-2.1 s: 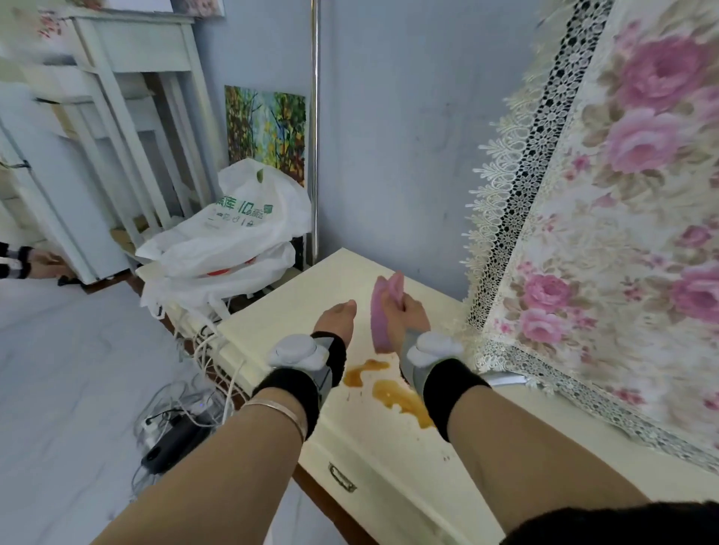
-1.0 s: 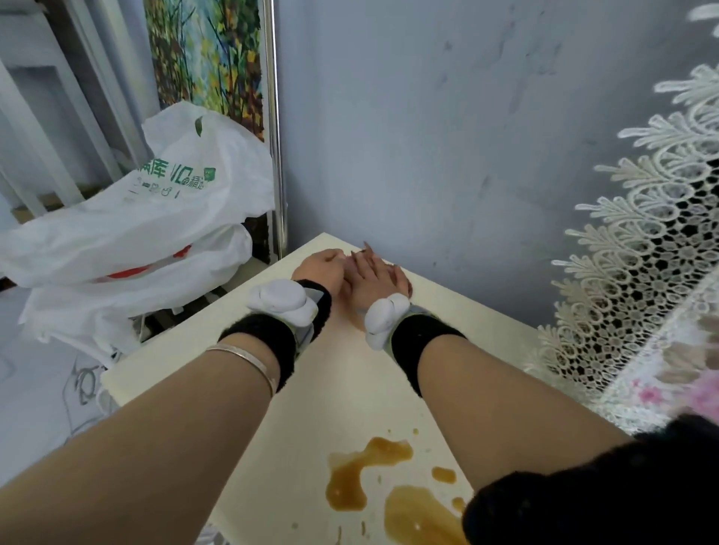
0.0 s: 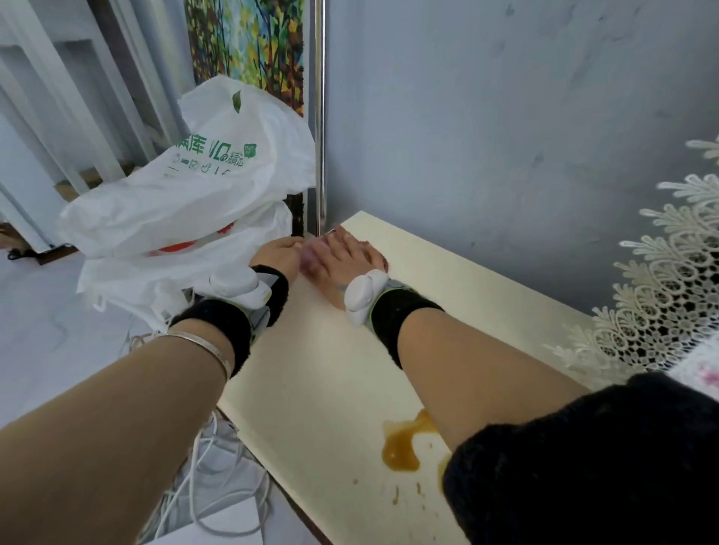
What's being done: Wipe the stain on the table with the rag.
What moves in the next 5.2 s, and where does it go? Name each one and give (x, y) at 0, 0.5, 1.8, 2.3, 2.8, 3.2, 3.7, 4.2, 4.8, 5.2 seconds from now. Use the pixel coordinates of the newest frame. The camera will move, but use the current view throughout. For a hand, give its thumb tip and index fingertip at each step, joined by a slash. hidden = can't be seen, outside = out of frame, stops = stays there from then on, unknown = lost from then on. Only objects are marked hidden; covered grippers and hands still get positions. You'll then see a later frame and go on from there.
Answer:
pink rag: (340, 260) (268, 329) hidden hidden (442, 285) (395, 331) (338, 412) (346, 449) (436, 353) (474, 304)
left hand: (298, 249)/(305, 242) (228, 305)/(244, 296) (378, 278)/(374, 257) unknown
right hand: (312, 264)/(316, 239) (223, 351)/(230, 299) unknown

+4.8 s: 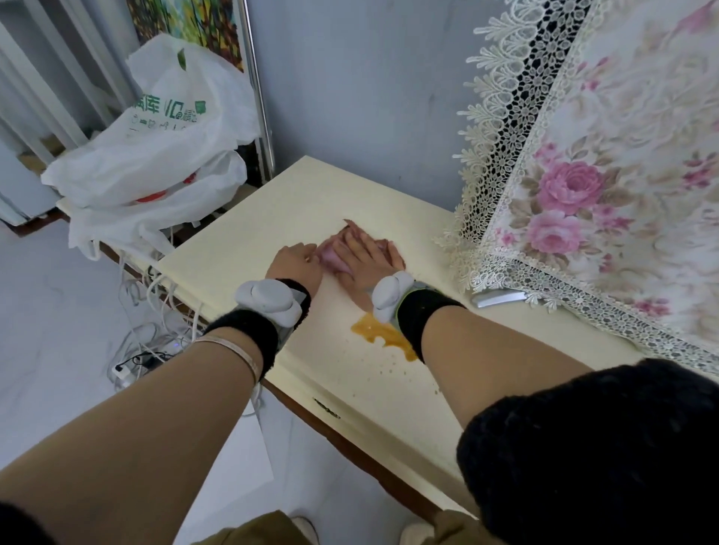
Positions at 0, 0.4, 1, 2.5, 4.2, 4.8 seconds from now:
pink rag: (356, 251) (389, 217) (406, 219) (352, 349) hidden hidden
left hand: (308, 257)/(310, 254) (332, 228)/(332, 216) (345, 222)/(346, 209) (334, 273)/(337, 252) (391, 235)/(395, 223) (392, 232)/(394, 218)
right hand: (340, 268)/(337, 237) (375, 228)/(376, 204) (392, 229)/(397, 206) (319, 371)/(320, 323) unknown

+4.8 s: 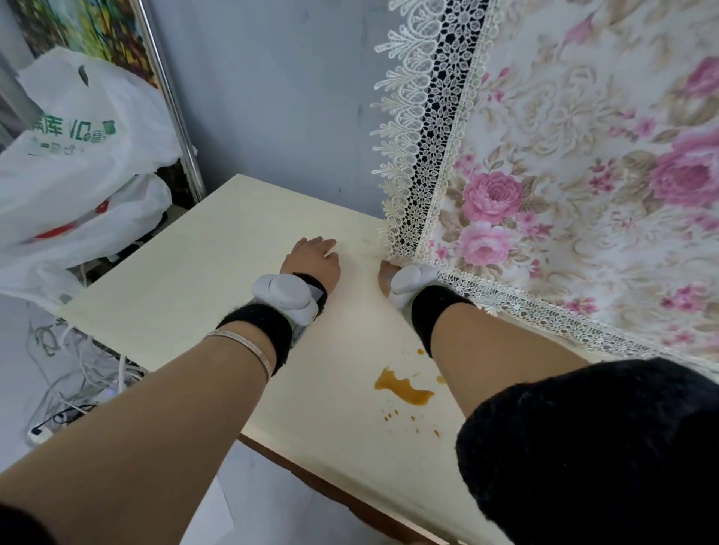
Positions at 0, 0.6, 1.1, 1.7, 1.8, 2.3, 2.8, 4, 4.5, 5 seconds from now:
pink rag: hidden hidden (395, 283) (383, 302) (382, 314) (370, 391) (384, 429) (563, 376) (576, 360) (543, 332)
left hand: (329, 252)/(332, 236) (379, 264)/(365, 250) (398, 243)/(403, 231) (403, 245)/(381, 228) (401, 250)/(373, 225) (397, 287)/(367, 264) (419, 313)/(386, 284) (497, 341)/(481, 318) (513, 326)/(500, 306) (482, 300)/(484, 275)
right hand: (384, 273)/(389, 271) (357, 308)/(364, 302) (364, 287)/(384, 257) (351, 313)/(360, 274) (349, 326)/(357, 286) (341, 418)/(344, 363) (356, 474)/(350, 394) (545, 398)/(553, 353) (554, 371)/(571, 334) (518, 342)/(518, 305)

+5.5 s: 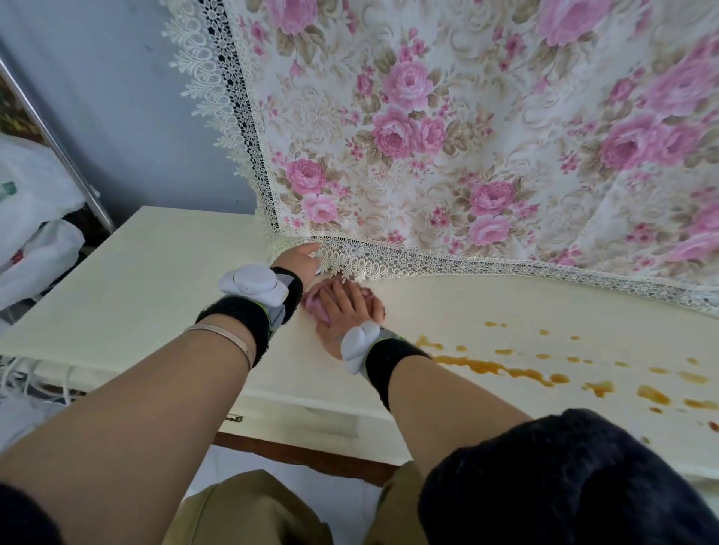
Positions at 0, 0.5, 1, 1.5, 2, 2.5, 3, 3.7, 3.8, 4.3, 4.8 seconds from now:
pink rag: (340, 301) (308, 349) (352, 352) (449, 355) (499, 359) (436, 335) (483, 319) (531, 321) (509, 322) (448, 302) (485, 276)
left hand: (313, 259)/(319, 241) (310, 274)/(309, 256) (350, 282)/(354, 263) (407, 286)/(408, 268) (441, 293)/(444, 273) (412, 282)/(415, 266) (453, 290)/(454, 274) (470, 287)/(471, 271) (459, 287)/(460, 272) (436, 276)/(439, 264) (450, 275)/(452, 267)
right hand: (322, 315)/(323, 285) (287, 375)/(288, 336) (331, 376)/(336, 336) (428, 373)/(434, 331) (476, 377)/(485, 337) (411, 364)/(415, 328) (461, 334)/(471, 299) (508, 335)/(516, 301) (486, 338)/(491, 300) (420, 312)/(425, 279) (469, 289)/(469, 262)

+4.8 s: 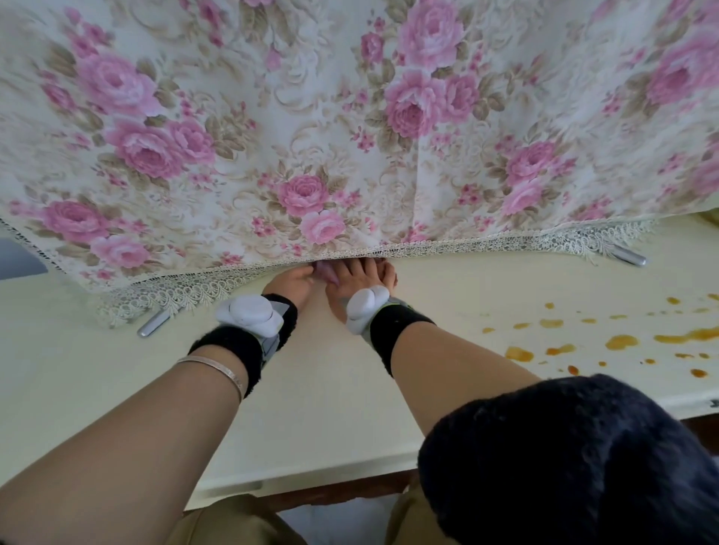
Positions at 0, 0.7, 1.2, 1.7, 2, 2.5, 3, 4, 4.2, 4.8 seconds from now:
pink rag: (351, 271) (456, 267) (499, 271) (391, 300) (357, 328) (351, 377) (421, 374) (582, 352) (555, 361) (464, 338)
left hand: (309, 283)/(315, 271) (392, 269)/(392, 252) (382, 275)/(379, 251) (351, 294)/(354, 269) (324, 320)/(330, 298) (324, 383)/(340, 370) (396, 381)/(411, 365) (559, 362)/(569, 356) (517, 353)/(525, 348) (454, 326)/(464, 316)
right hand: (336, 290)/(332, 260) (437, 275)/(429, 252) (476, 276)/(480, 250) (368, 316)/(373, 278) (323, 351)/(330, 309) (316, 409)/(325, 357) (385, 402)/(393, 353) (545, 363)/(556, 324) (523, 381)/(534, 333) (424, 358)/(430, 316)

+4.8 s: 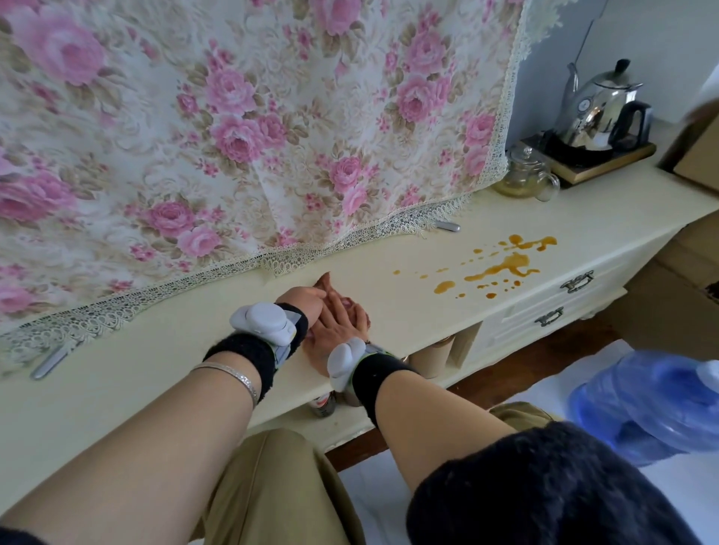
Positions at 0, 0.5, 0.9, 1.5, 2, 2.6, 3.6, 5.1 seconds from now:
pink rag: (335, 309) (382, 272) (433, 258) (398, 259) (383, 243) (390, 237) (446, 253) (468, 285)
left hand: (316, 299)/(328, 291) (377, 264)/(380, 260) (419, 254)/(431, 248) (368, 227)/(380, 205) (367, 231)/(381, 215) (363, 230)/(375, 219) (399, 232)/(407, 215) (460, 286)/(455, 282)
right hand: (305, 332)/(306, 299) (352, 293)/(355, 262) (403, 276)/(413, 245) (379, 274)/(376, 247) (355, 260)/(354, 234) (370, 251)/(364, 230) (427, 266)/(430, 240) (438, 310)/(443, 278)

